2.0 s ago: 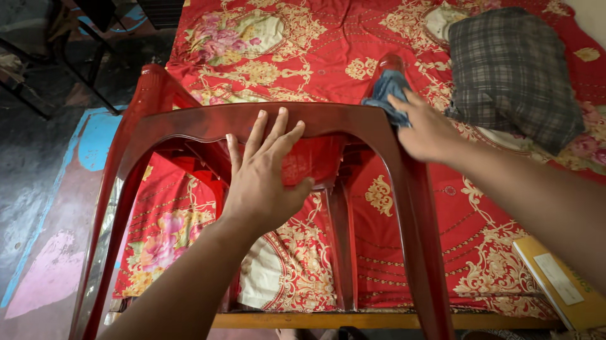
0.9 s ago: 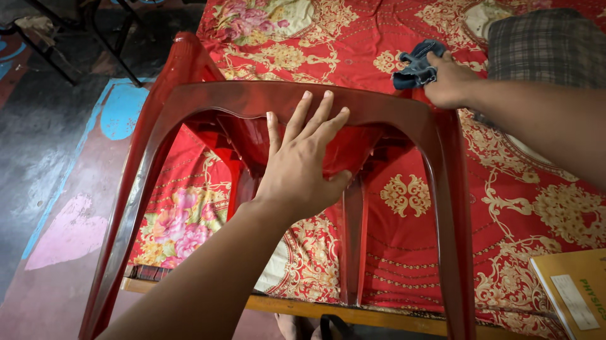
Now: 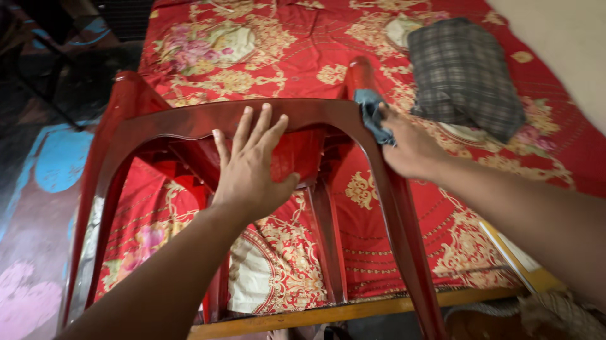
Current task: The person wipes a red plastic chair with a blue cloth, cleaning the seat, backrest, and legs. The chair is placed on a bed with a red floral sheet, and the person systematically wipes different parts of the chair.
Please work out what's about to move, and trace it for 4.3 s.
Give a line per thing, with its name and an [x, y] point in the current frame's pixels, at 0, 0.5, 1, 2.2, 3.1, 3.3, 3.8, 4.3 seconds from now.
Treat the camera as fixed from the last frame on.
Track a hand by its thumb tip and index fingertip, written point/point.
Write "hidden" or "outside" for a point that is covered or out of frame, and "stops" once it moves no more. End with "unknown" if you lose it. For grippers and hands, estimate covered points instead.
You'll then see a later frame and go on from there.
blue cloth: [373, 115] [407, 206] [450, 293] [346, 158] [374, 237] [350, 169] [306, 123] [239, 124]
red plastic chair: [256, 175] [250, 171] [247, 170] [237, 179] [236, 177] [234, 176] [243, 179] [237, 177]
left hand: [294, 180]/[281, 116] [294, 179]/[278, 110] [292, 184]/[278, 109] [288, 188]/[276, 113] [286, 192]/[273, 115] [276, 195]/[262, 119] [156, 226]/[99, 172] [135, 277]/[71, 239]
right hand: [389, 146]/[375, 125] [408, 246]/[403, 212] [451, 333]/[459, 305] [360, 192]/[346, 144] [387, 272]/[397, 211] [365, 201]/[374, 142] [329, 146]/[318, 91] [270, 145]/[239, 93]

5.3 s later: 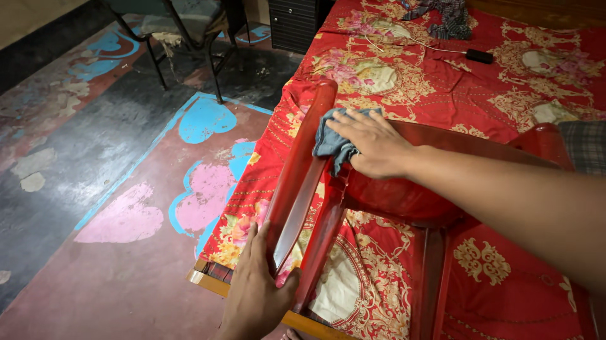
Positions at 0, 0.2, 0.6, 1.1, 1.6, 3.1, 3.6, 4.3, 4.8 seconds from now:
blue cloth: [334, 138] [322, 154] [291, 229] [288, 258] [335, 149] [307, 237] [316, 234] [346, 169] [356, 154]
red plastic chair: [393, 194] [388, 198] [399, 211] [398, 211] [393, 199] [402, 202] [405, 197] [401, 197] [406, 195]
left hand: [296, 272]/[263, 217] [295, 274]/[258, 218] [293, 282]/[252, 229] [294, 282]/[250, 220] [294, 281]/[256, 221] [322, 246]/[279, 202] [312, 214]/[293, 187] [342, 140]/[326, 129] [363, 122]/[351, 108]
right hand: [357, 159]/[331, 121] [349, 171]/[311, 143] [318, 250]/[275, 219] [319, 262]/[272, 240] [342, 141]/[322, 137] [387, 153]/[398, 101] [395, 148]/[405, 114] [401, 150]/[412, 117] [401, 153]/[415, 119]

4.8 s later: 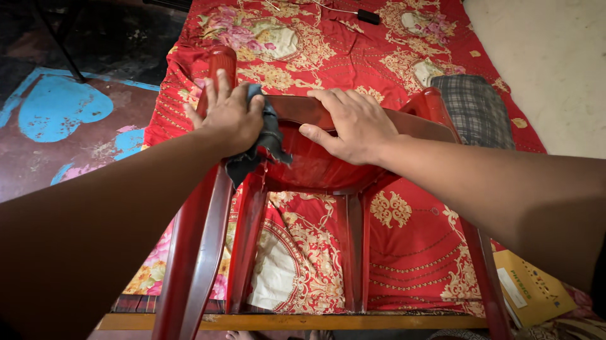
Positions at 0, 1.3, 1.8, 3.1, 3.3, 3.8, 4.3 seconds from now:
blue cloth: [259, 137] [220, 271] outside [245, 175] [247, 156] [255, 139] [252, 181]
red plastic chair: [317, 175] [317, 177] [318, 180] [328, 164] [323, 161] [325, 160] [324, 166]
left hand: [260, 100]/[245, 84] [207, 257]/[179, 219] outside/[142, 313] [227, 127]/[215, 127] [234, 111]/[224, 121] [242, 99]/[225, 91] [231, 141]/[222, 122]
right hand: [305, 132]/[314, 92] [297, 125]/[306, 87] [286, 122]/[301, 84] [299, 122]/[312, 84] stops

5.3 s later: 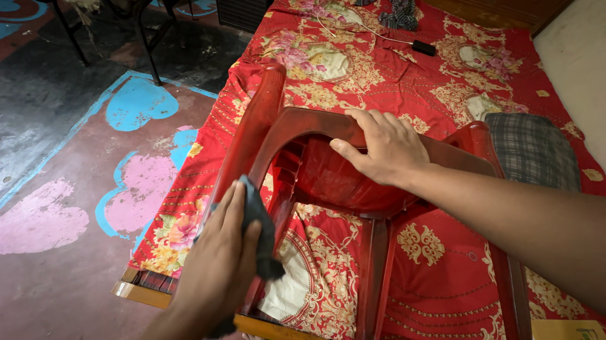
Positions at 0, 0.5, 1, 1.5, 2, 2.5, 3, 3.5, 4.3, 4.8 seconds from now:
blue cloth: [258, 231] [278, 177] [283, 181] [262, 219] [213, 324] [213, 312] [259, 220] [294, 146] [273, 105] [259, 131]
red plastic chair: [346, 189] [348, 192] [349, 188] [350, 192] [351, 196] [354, 197] [359, 195] [360, 181] [357, 174] [352, 177]
left hand: [254, 226]/[235, 186] [281, 154]/[261, 126] [282, 150]/[271, 121] [259, 204]/[240, 166] [207, 318]/[188, 269] [183, 281]/[169, 256] [248, 185]/[234, 166] [287, 108]/[283, 91] [273, 118]/[268, 92] [253, 149]/[255, 121]

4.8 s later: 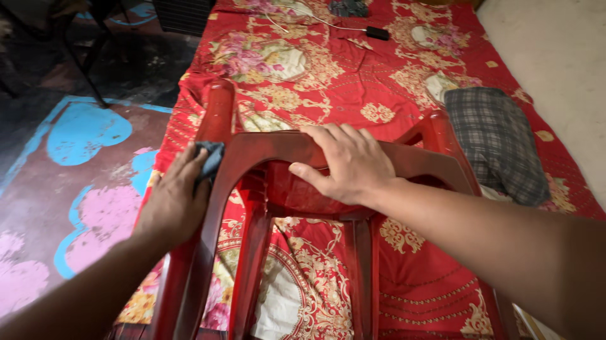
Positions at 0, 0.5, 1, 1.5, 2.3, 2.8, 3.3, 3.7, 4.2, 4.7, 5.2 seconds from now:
blue cloth: [208, 161] [180, 241] [173, 260] [25, 187] [155, 309] [168, 206] [179, 194] [168, 263] [172, 263] [186, 208] [160, 279]
left hand: [206, 183]/[202, 150] [179, 274]/[174, 226] [172, 292]/[165, 250] outside [157, 312]/[145, 286] [197, 204]/[192, 182] [187, 214]/[170, 179] [172, 300]/[160, 257] [173, 305]/[175, 265] [190, 238]/[190, 205] [163, 316]/[162, 276]

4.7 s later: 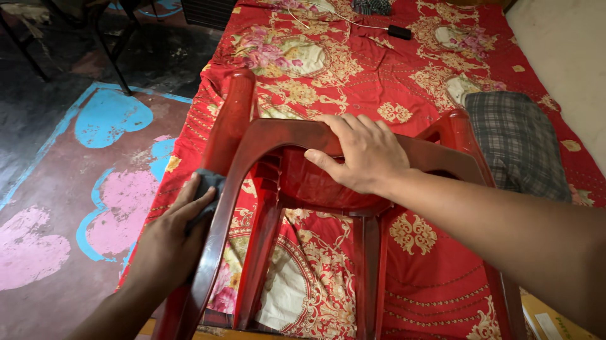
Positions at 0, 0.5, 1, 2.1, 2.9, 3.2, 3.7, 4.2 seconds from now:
blue cloth: [206, 192] [179, 255] [151, 328] [160, 283] [228, 134] [248, 106] [252, 80] [237, 110]
left hand: [209, 220]/[210, 189] [180, 290]/[181, 254] outside/[154, 331] [159, 303]/[168, 289] [225, 160]/[241, 137] [242, 116]/[256, 105] [250, 88]/[258, 76] [237, 134]/[256, 118]
right hand: [312, 157]/[326, 117] [307, 170]/[322, 112] [308, 174]/[321, 109] [309, 173]/[323, 110] [322, 168]/[336, 117] stops

